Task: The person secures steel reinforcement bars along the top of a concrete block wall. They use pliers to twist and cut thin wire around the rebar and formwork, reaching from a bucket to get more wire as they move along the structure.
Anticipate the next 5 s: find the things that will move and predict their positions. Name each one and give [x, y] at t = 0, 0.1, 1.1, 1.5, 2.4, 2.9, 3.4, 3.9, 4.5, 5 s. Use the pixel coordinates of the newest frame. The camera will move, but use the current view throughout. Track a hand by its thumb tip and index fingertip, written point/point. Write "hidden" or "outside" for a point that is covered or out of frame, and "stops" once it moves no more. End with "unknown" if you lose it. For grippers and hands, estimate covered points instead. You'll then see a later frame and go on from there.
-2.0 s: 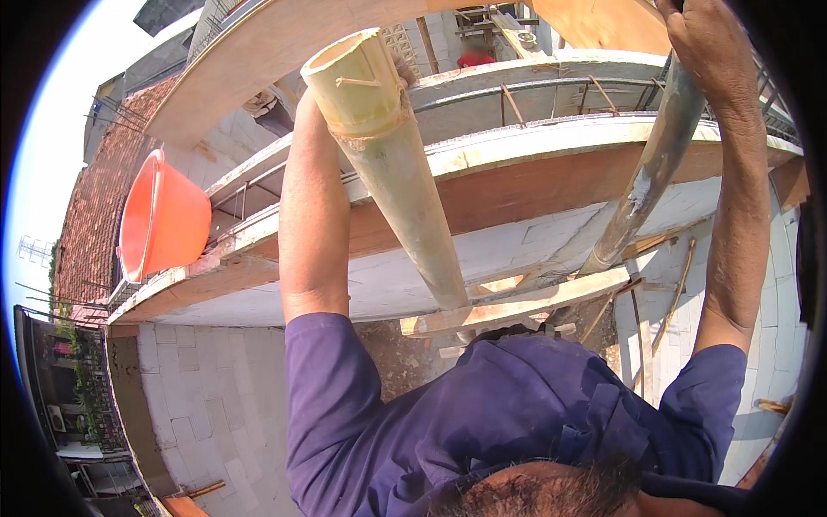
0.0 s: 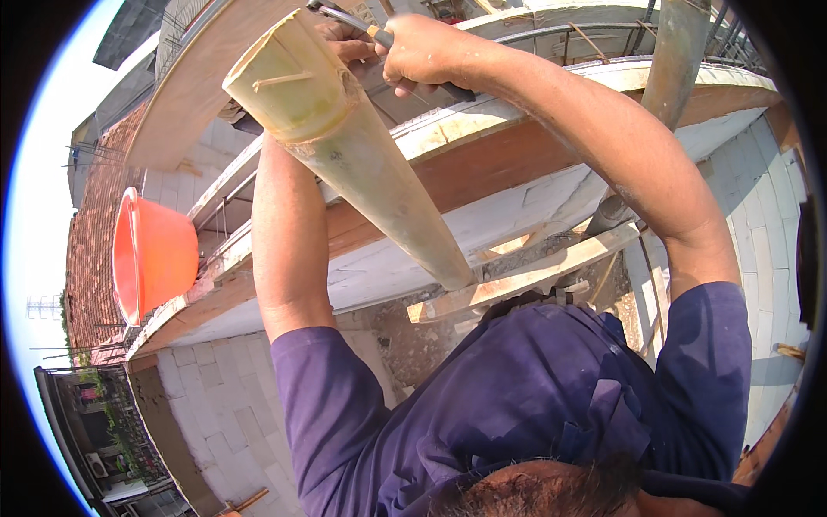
black pliers with orange bands: [368, 30] [371, 24] [464, 27] [313, 4] [557, 55] [529, 36] [488, 32] [499, 109] [497, 146] [490, 153]
thin tie wire: hidden hidden hidden hidden hidden [509, 32] [421, 56] [420, 110] [401, 110] [403, 105]
left hand: [370, 47]/[370, 48] [366, 46]/[368, 47] [368, 58]/[375, 58] [370, 54]/[365, 47] [363, 73]/[358, 73] [409, 61]/[391, 61] [407, 28]/[400, 29] [358, 41]/[354, 58] [365, 51]/[363, 44] [390, 54]/[362, 74]
right hand: [386, 81]/[387, 63] [390, 69]/[390, 66] [412, 21]/[407, 25] [370, 21]/[370, 24] [466, 29]/[465, 11] outside [470, 49]/[458, 23] [483, 183]/[469, 157] [478, 194]/[478, 174] [472, 189]/[473, 174]

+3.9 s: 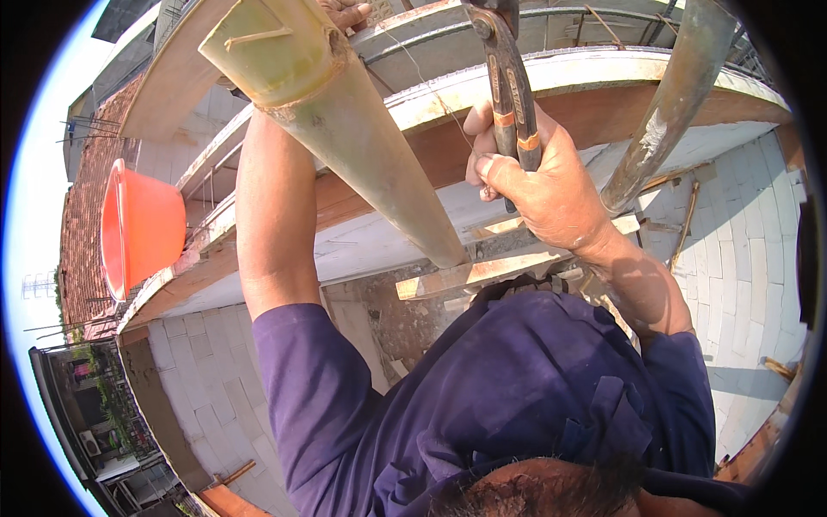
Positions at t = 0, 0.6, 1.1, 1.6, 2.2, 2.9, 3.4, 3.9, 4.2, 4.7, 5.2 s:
black pliers with orange bands: [508, 84] [501, 124] [494, 130] [468, 142] [527, 117] [513, 1] [515, 0] [520, 7] [510, 9] [507, 9] [497, 7]
thin tie wire: [424, 80] [404, 80] [407, 75] [400, 75] hidden hidden hidden hidden hidden hidden [410, 62]
left hand: [364, 8]/[359, 25] [371, 19]/[369, 13] [396, 23]/[366, 41] [395, 24]/[381, 42] [408, 24]/[387, 34] outside [113, 166]/[109, 171] [145, 192]/[142, 194] [141, 196]/[139, 197] [80, 200]/[79, 199] [323, 273]/[303, 257]
right hand: [484, 159]/[471, 131] [478, 172]/[479, 151] [472, 166]/[474, 151] [462, 166]/[469, 147] [499, 151]/[505, 136] [539, 17]/outside [544, 21]/[549, 3] [546, 23]/[548, 2] [537, 24]/[543, 2] [542, 30]/[544, 7] [532, 26]/[545, 11]

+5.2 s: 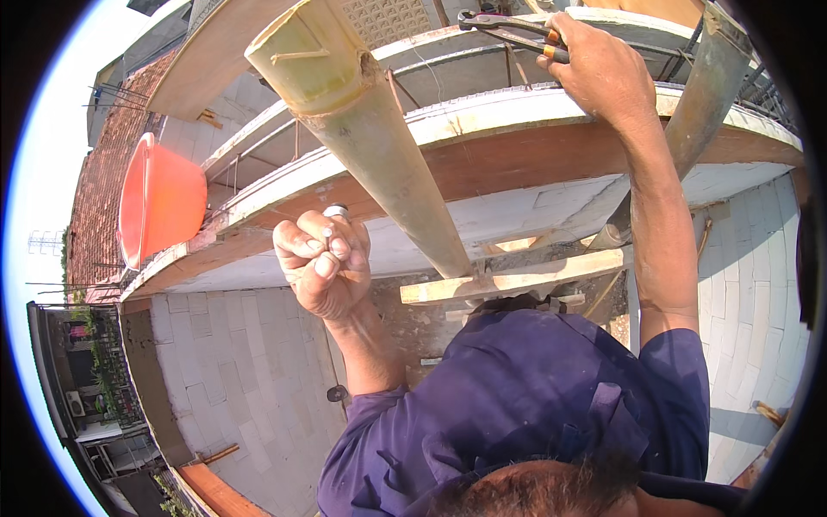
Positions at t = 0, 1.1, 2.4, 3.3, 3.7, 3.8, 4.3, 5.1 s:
black pliers with orange bands: [519, 34] [483, 35] [598, 63] [724, 37] hidden [614, 50] [542, 84] [638, 43]
steel nail: [328, 246] [391, 318] [449, 90] [464, 103] [455, 109] stops
left hand: [332, 268]/[316, 252] [386, 327]/[384, 315] [456, 94]/[455, 87] [478, 108]/[472, 96] [455, 84]/[458, 67] [451, 73]/[454, 54] [437, 63]/[438, 44] [429, 63]/[426, 40]
right hand: [551, 54]/[564, 40] [536, 58]/[552, 48] [589, 121]/[577, 43] [609, 107]/[609, 25] [676, 99]/[705, 10] [612, 135]/[589, 39] [591, 138]/[553, 40] [610, 119]/[603, 45]

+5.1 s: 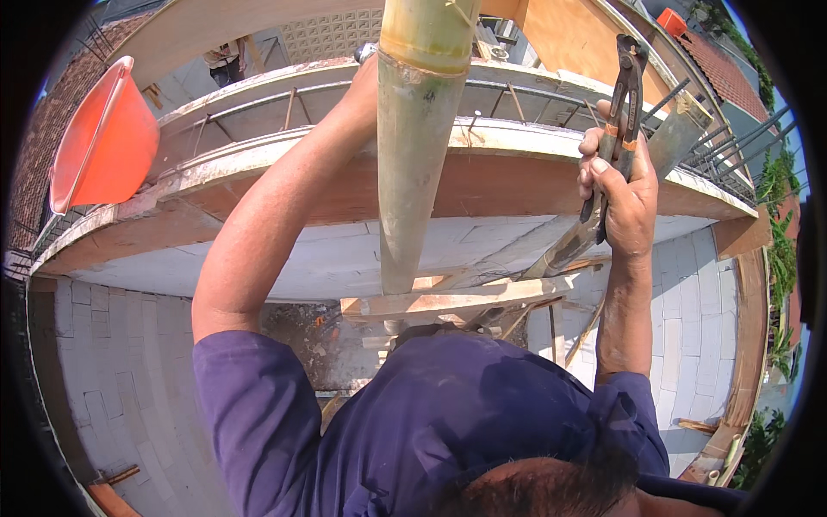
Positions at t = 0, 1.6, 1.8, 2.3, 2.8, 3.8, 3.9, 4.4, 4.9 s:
black pliers with orange bands: [623, 116] [646, 123] stops
thin tie wire: [468, 140] [468, 140] [468, 140] [470, 148] [467, 139] [482, 130] [487, 122] [481, 123] [475, 123]
left hand: [455, 80]/[453, 61] [438, 88]/[428, 50] [435, 90]/[428, 51] [424, 91]/[429, 51] [424, 150]/[444, 58] [428, 154]/[441, 72] [428, 152]/[442, 70] [445, 154]/[454, 73] [458, 152]/[456, 87]
right hand: [601, 163]/[607, 111] [710, 167]/[714, 160] [476, 206]/[492, 171] [477, 186]/[464, 185] [482, 181]/[469, 186] [533, 131]/[533, 136] [524, 106]/[527, 115] [501, 156]/[490, 147] [431, 80]/[428, 78]

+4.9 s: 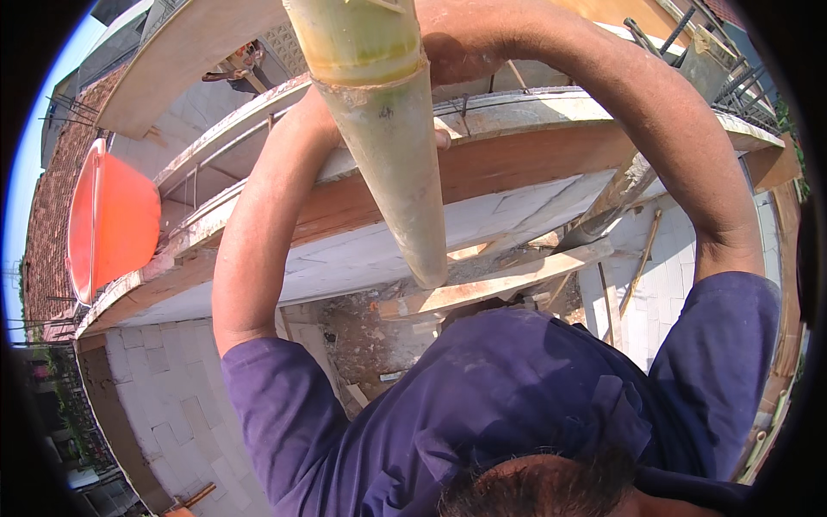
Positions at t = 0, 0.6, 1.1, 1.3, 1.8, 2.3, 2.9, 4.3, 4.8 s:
orange plastic bucket: [114, 220] [114, 220] [114, 220] [114, 220] [114, 220] [114, 220] [114, 220] [112, 210] [104, 136]
thin tie wire: [460, 103] [452, 81] [438, 104] [442, 95] [453, 90] [456, 103] [458, 106] [443, 93] [443, 93]
left hand: [447, 145]/[428, 67] [422, 150]/[402, 35] [438, 124]/[388, 21] [425, 111]/[380, 21] [420, 102]/[381, 22] [437, 100]/[399, 19] [444, 94]/[406, 28] [116, 221]/[66, 229] [73, 184]/[55, 216]
right hand: [393, 71]/[392, 68] [457, 49]/[444, 42] [423, 85]/[425, 57] [430, 80]/[436, 70] [475, 67]/[471, 57] [477, 167]/[487, 159] [491, 87]/[518, 80] [498, 91]/[520, 78] [496, 94]/[516, 78]

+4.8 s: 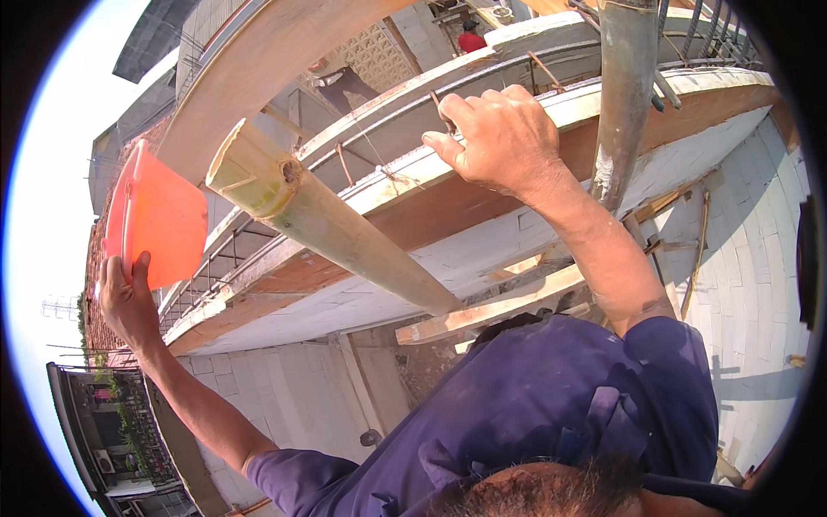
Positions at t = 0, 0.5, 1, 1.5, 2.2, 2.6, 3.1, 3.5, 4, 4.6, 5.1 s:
orange plastic bucket: [158, 220] [243, 187] [220, 209] stops
thin tie wire: hidden hidden hidden hidden hidden hidden hidden hidden hidden [622, 230] [665, 225]
left hand: [140, 254]/[130, 275] [213, 248]/[188, 251] [193, 246]/[180, 256] [328, 308]/[254, 265] [592, 145]/[549, 75] [568, 132]/[554, 82] [555, 123]/[546, 74] [566, 149]/[541, 81] [567, 114]/[542, 73] [592, 156]/[584, 115] [590, 257]/[563, 252]
right hand: [437, 138]/[456, 115] [433, 137]/[459, 118] [426, 143]/[455, 124] [430, 139]/[458, 124] outside outside outside outside [703, 117]/[706, 96] [623, 211]/[616, 213] [675, 204]/[669, 195]

